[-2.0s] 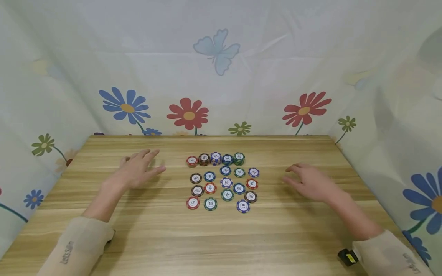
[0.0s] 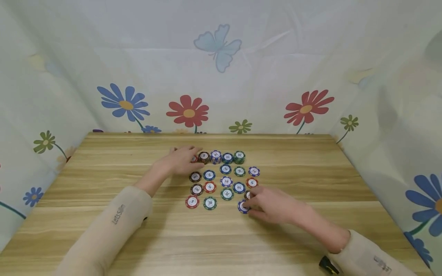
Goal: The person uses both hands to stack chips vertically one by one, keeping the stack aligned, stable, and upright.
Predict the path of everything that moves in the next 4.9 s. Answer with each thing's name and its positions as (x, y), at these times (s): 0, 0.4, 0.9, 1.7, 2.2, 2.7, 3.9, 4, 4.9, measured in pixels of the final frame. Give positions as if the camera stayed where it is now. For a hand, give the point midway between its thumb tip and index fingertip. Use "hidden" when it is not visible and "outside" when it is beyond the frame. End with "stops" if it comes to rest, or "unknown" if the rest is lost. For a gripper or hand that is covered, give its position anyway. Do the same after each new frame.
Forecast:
purple poker chip: (243, 206) (245, 207) (246, 208) (247, 208) (248, 192) (239, 170) (218, 156) stops
left hand: (207, 156) (213, 155) (217, 154) (220, 156) stops
right hand: (249, 209) (250, 208) (248, 207) (250, 208) (249, 192) (241, 171) (222, 157) stops

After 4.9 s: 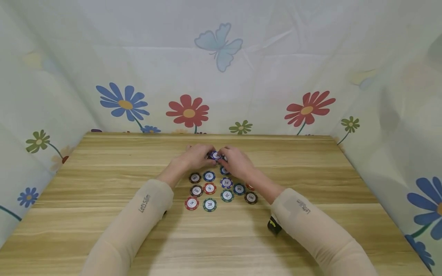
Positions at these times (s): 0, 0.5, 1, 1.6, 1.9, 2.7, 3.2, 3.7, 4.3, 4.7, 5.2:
left hand: (220, 158) (220, 158) (220, 159) (212, 156) stops
right hand: (222, 157) (221, 157) (222, 158) (232, 170) (238, 178) (254, 190) (254, 193) (254, 198) (254, 199) (254, 199) (251, 191)

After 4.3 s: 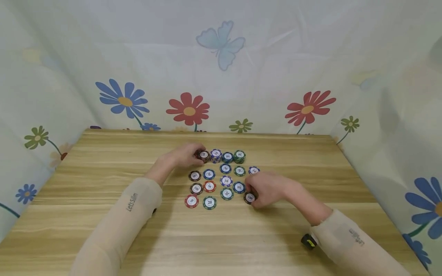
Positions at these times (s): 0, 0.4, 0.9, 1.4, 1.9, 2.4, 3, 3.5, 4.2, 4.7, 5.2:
dark brown poker chip: (250, 198) (250, 198) (248, 189) (240, 180) (233, 173) (226, 166) (217, 158) (211, 154) (205, 154) stops
right hand: (254, 197) (253, 198) (251, 189) (243, 180) (236, 174) (228, 166) (220, 159) (215, 155) (210, 155) stops

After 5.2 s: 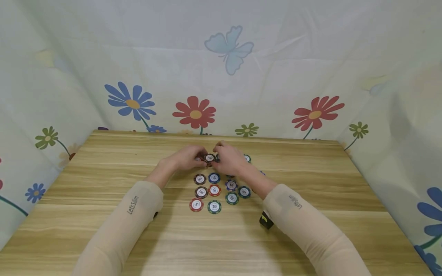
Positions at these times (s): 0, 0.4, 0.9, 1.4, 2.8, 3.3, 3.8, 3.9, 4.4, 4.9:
red poker chip: (257, 189) (257, 189) (257, 189) (257, 189) (258, 188) (257, 188) (251, 182) (249, 180) (236, 170) (220, 166)
left hand: (211, 159) (212, 159) (212, 160) (210, 160) (199, 163) stops
right hand: (216, 157) (216, 159) (223, 157) (245, 169) (260, 188) (260, 188) (255, 183) (253, 181) (239, 171) (225, 167)

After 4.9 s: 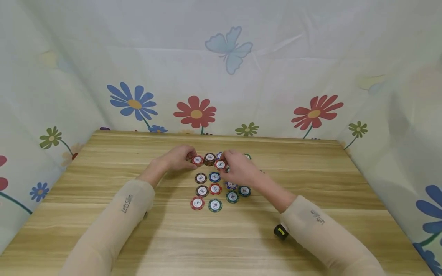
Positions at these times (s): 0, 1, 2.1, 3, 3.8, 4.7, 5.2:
red poker chip: (220, 165) (202, 160) (197, 160) (197, 159) (198, 159) (198, 159) hidden
left hand: (200, 162) (200, 162) (200, 162) (200, 163) (201, 162) (201, 162) (214, 158)
right hand: (225, 166) (208, 161) (204, 162) (205, 163) (244, 172) (263, 175) (262, 175)

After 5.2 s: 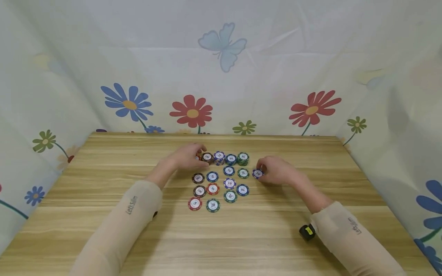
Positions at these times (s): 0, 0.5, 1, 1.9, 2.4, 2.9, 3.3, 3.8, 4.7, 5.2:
purple poker chip: (258, 173) (257, 174) (253, 166) (226, 158) (222, 156) stops
left hand: (212, 157) (219, 157) (221, 156) (222, 156) (222, 156) (221, 157) (221, 157) (221, 157) (225, 157) (226, 157)
right hand: (260, 173) (261, 174) (255, 168) (230, 159) (227, 157) (225, 156) (225, 156) (225, 156) (244, 181) (248, 188)

